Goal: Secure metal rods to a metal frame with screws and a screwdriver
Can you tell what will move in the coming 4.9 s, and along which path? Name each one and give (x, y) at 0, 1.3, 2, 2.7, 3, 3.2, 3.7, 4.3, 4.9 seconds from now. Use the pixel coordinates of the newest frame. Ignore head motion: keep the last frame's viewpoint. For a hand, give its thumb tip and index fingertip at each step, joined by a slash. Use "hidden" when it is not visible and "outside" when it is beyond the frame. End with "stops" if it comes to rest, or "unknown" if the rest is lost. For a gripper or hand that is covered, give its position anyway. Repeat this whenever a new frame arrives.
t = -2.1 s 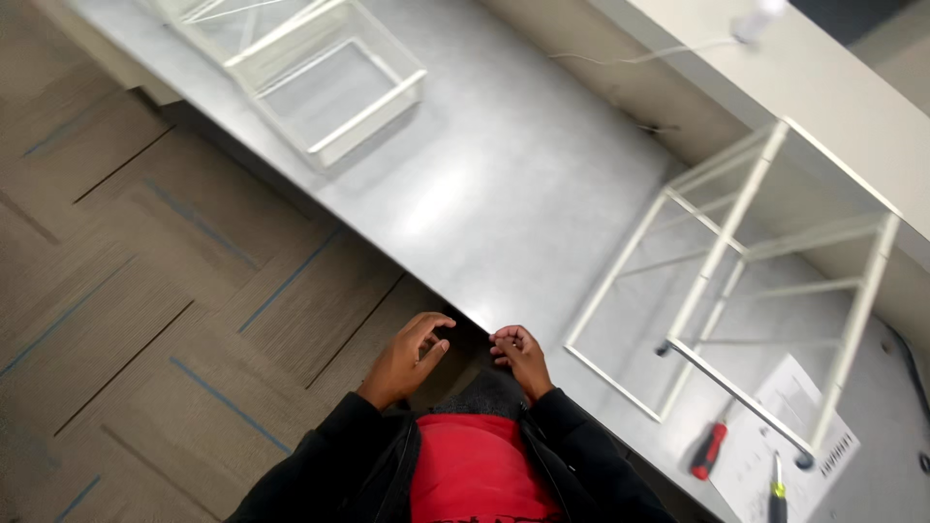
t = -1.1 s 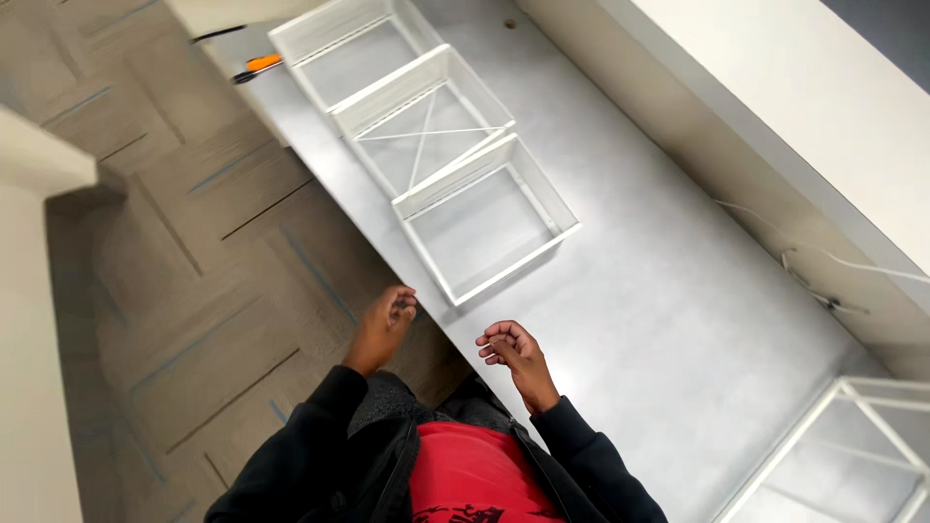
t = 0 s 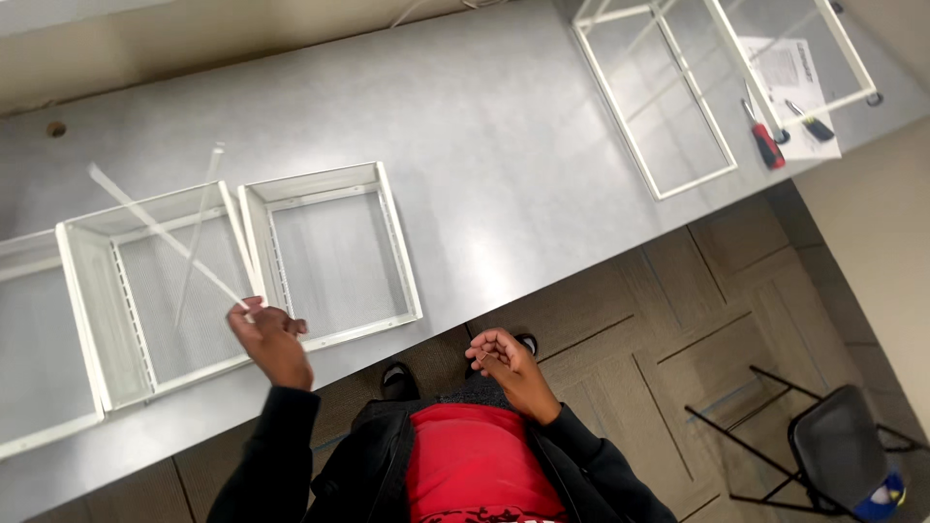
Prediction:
white X-shaped metal cross brace: (190, 259) (873, 297) outside (779, 6) (762, 2) (756, 1) (752, 2) outside outside
red and black screwdriver: (764, 141) (764, 141) (764, 141) (764, 141) (764, 141) (764, 141) (764, 141) (764, 141) (737, 154)
left hand: (252, 311)/(254, 300) (796, 309)/(791, 307) (885, 168)/(870, 162) (771, 103)/(765, 87) (741, 92)/(739, 80) (732, 91)/(731, 80) (718, 94)/(716, 87) (730, 87)/(732, 76) (749, 81)/(736, 65)
right hand: (478, 353)/(473, 346) (877, 318)/(890, 303) outside/(921, 135) (768, 9)/(756, 21) (747, 4)/(734, 19) (742, 3)/(729, 18) (741, 3)/(726, 18) outside (726, 174)/(737, 159)

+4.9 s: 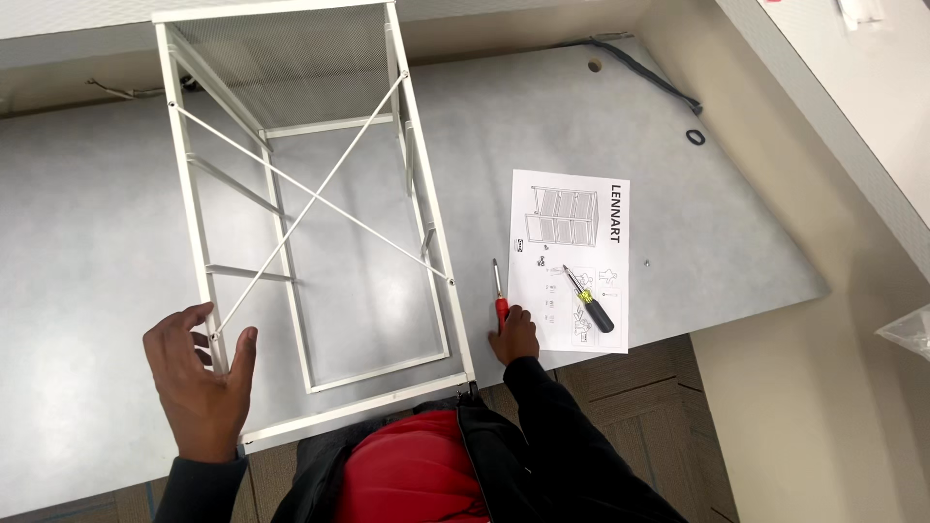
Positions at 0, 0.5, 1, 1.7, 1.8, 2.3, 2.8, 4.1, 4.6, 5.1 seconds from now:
red and black screwdriver: (503, 311) (544, 264) (539, 261) (527, 305) (516, 319) (490, 336) (495, 327) (542, 323) (578, 316) (546, 272)
small metal screw: hidden hidden hidden hidden (477, 328) (473, 325) (468, 322) (439, 285) (446, 277) (453, 277)
left hand: (245, 330)/(209, 310) (243, 334)/(189, 308) (222, 332)/(181, 311) (458, 361)/(466, 329) (468, 351)/(477, 321) (467, 336)/(483, 322) (468, 331)/(479, 323) (434, 288)/(438, 282) (439, 281)/(442, 273) (450, 284)/(453, 278)
right hand: (487, 331)/(510, 314) (536, 272)/(542, 269) (536, 270)/(544, 265) (499, 314)/(496, 306) (489, 329)/(482, 322) (472, 338)/(465, 330) (476, 328)/(472, 323) (533, 332)/(515, 293) (649, 329)/(573, 301) (558, 266)/(555, 235)

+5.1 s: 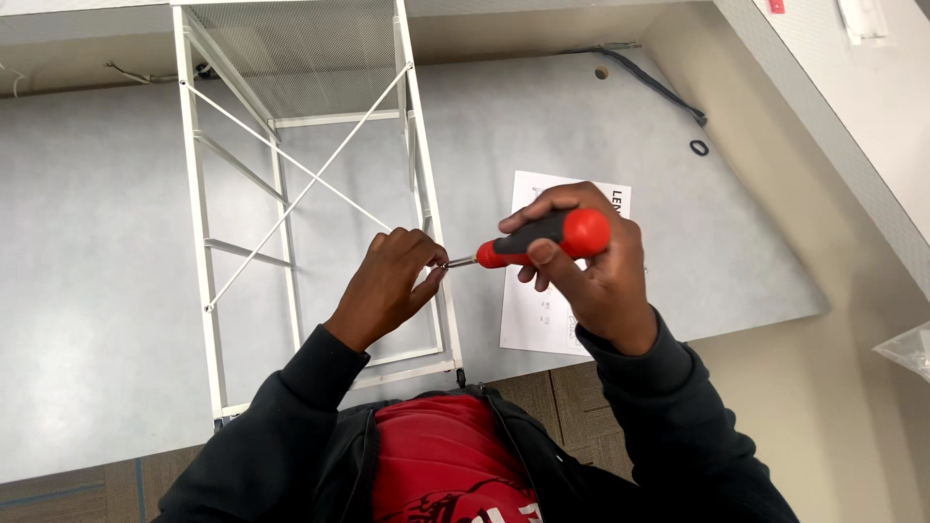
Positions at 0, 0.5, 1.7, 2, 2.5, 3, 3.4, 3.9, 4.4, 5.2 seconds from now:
red and black screwdriver: (523, 245) (510, 240) (459, 244) (475, 228) (468, 235) (452, 251) (463, 224) (448, 245) (454, 242) (478, 240)
left hand: (440, 272)/(443, 266) (442, 273)/(446, 266) (434, 267)/(448, 257) (469, 272)/(460, 219) (467, 265)/(468, 209) (465, 266)/(453, 230) (463, 252)/(479, 232) (475, 260)/(440, 237) (477, 263)/(456, 227) (431, 264)/(438, 236)
right hand: (538, 244)/(539, 218) (503, 241)/(507, 214) (446, 268)/(430, 214) (438, 257)/(473, 209) (463, 253)/(452, 206) (462, 264)/(436, 224) (447, 256)/(457, 209) (462, 251)/(425, 231) (452, 259)/(431, 222) (458, 201)/(481, 222)

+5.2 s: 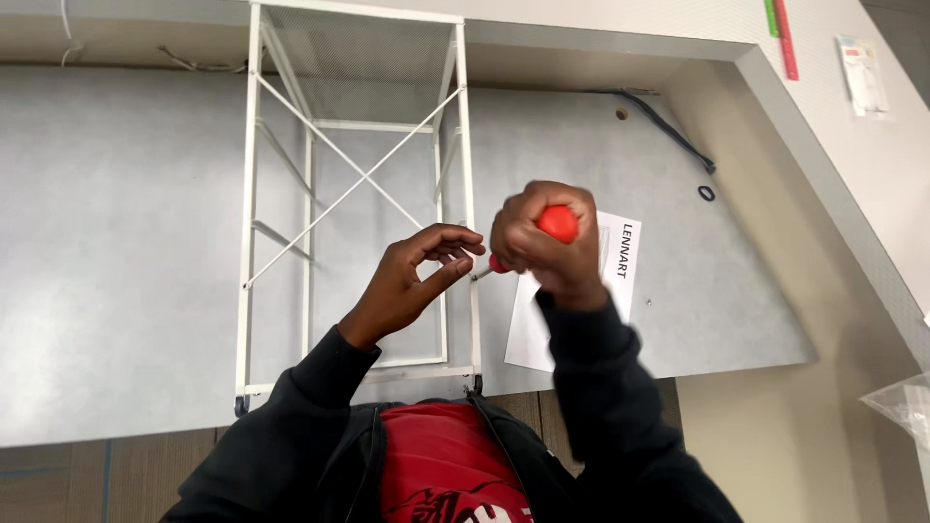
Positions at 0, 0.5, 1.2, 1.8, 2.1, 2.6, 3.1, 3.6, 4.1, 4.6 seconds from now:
red and black screwdriver: (526, 243) (518, 271) (530, 235) (571, 270) (544, 281) (535, 290) (573, 265) (333, 329) (334, 296) (353, 273)
small metal screw: hidden hidden hidden hidden hidden hidden hidden (321, 310) (286, 287) (306, 288)
left hand: (470, 263)/(478, 238) (448, 344)/(455, 334) (456, 356)/(459, 347) (450, 355)/(455, 348) (456, 370)/(457, 362) (479, 379)/(480, 369) (439, 362)/(455, 338) (298, 323)/(306, 302) (242, 297)/(251, 285) (264, 296)/(280, 284)
right hand: (513, 204)/(528, 226) (494, 246)/(506, 267) (540, 230)/(564, 188) (558, 270)/(569, 268) (538, 290)/(549, 280) (528, 299)/(542, 292) (551, 260)/(558, 261) (278, 339)/(282, 328) (361, 251)/(384, 247) (405, 234)/(412, 231)

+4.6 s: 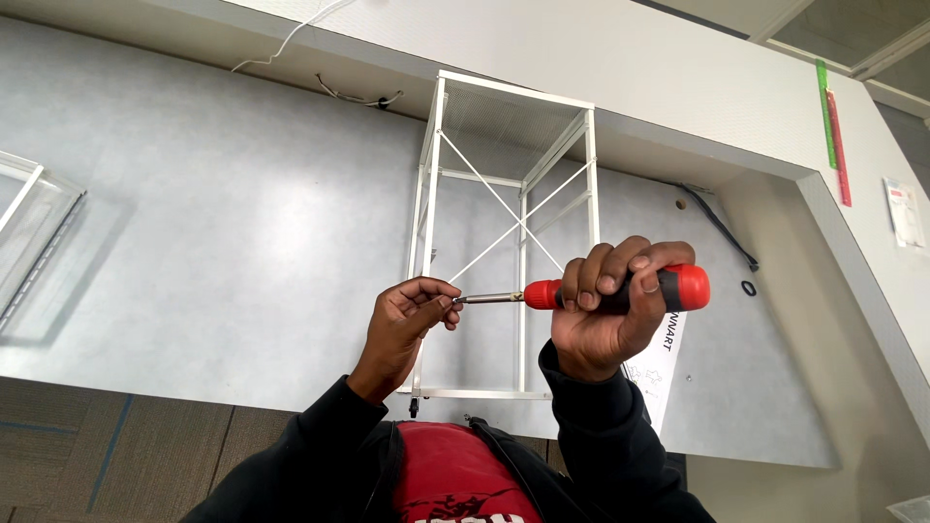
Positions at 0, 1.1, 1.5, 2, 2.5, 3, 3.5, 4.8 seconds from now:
white X-shaped metal cross brace: (522, 222) (522, 222) (522, 222) (522, 222) (522, 222) (522, 222) (536, 222) (402, 262)
white metal drawer frame: (509, 235) (509, 235) (509, 235) (509, 235) (509, 235) (509, 235) (525, 243) (396, 270)
red and black screwdriver: (589, 293) (469, 253) (460, 251) (445, 257) (464, 252) (543, 296) (708, 376) (607, 339)
small metal screw: (458, 301) (429, 298) stops
left hand: (451, 299)/(457, 293) (426, 306)/(431, 298) (429, 301)/(434, 286) (437, 263)/(452, 253) (424, 256)/(462, 236) (463, 271)/(468, 259) (530, 237)/(541, 202) (404, 263)/(385, 303)
right hand: (650, 272)/(647, 271) (451, 230)/(458, 227) (439, 246)/(441, 233) (428, 274)/(451, 223) (438, 265)/(456, 219) (518, 301)/(553, 279) (757, 343)/(749, 354) (598, 344)/(607, 343)

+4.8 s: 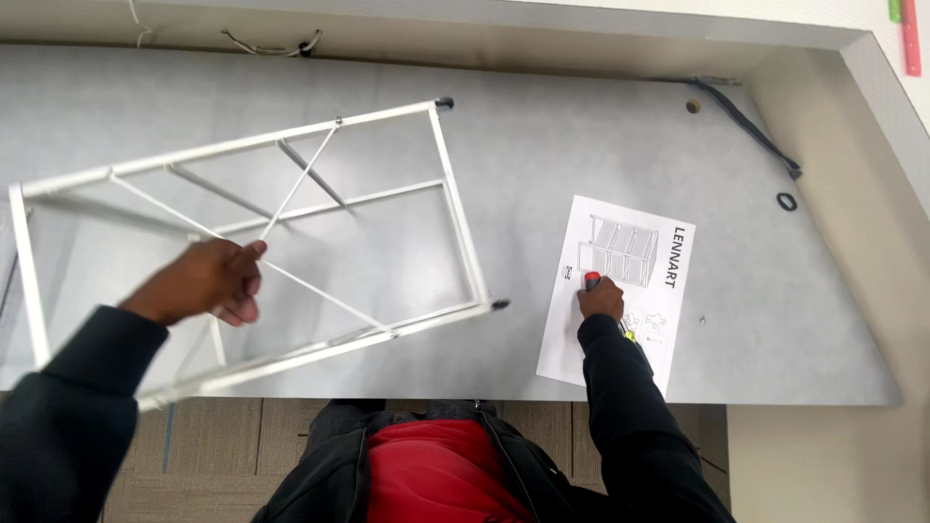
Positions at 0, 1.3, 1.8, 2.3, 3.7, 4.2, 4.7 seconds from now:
white X-shaped metal cross brace: (256, 253) (349, 227) stops
white metal drawer frame: (259, 261) (333, 249) stops
red and black screwdriver: (593, 285) (486, 323) (470, 403) outside outside outside (425, 434)
small metal screw: hidden (441, 315) (414, 347) (403, 384) (402, 383) (410, 386) (434, 358)
left hand: (268, 251)/(250, 301) (432, 320)/(442, 310) (404, 347)/(418, 333) (393, 384)/(413, 374) (392, 375)/(414, 375) (399, 387)/(416, 377) (432, 363)/(438, 363)
right hand: (581, 291)/(594, 289) (442, 318)/(454, 315) (422, 368)/(430, 366) outside outside outside (436, 410)/(452, 406)

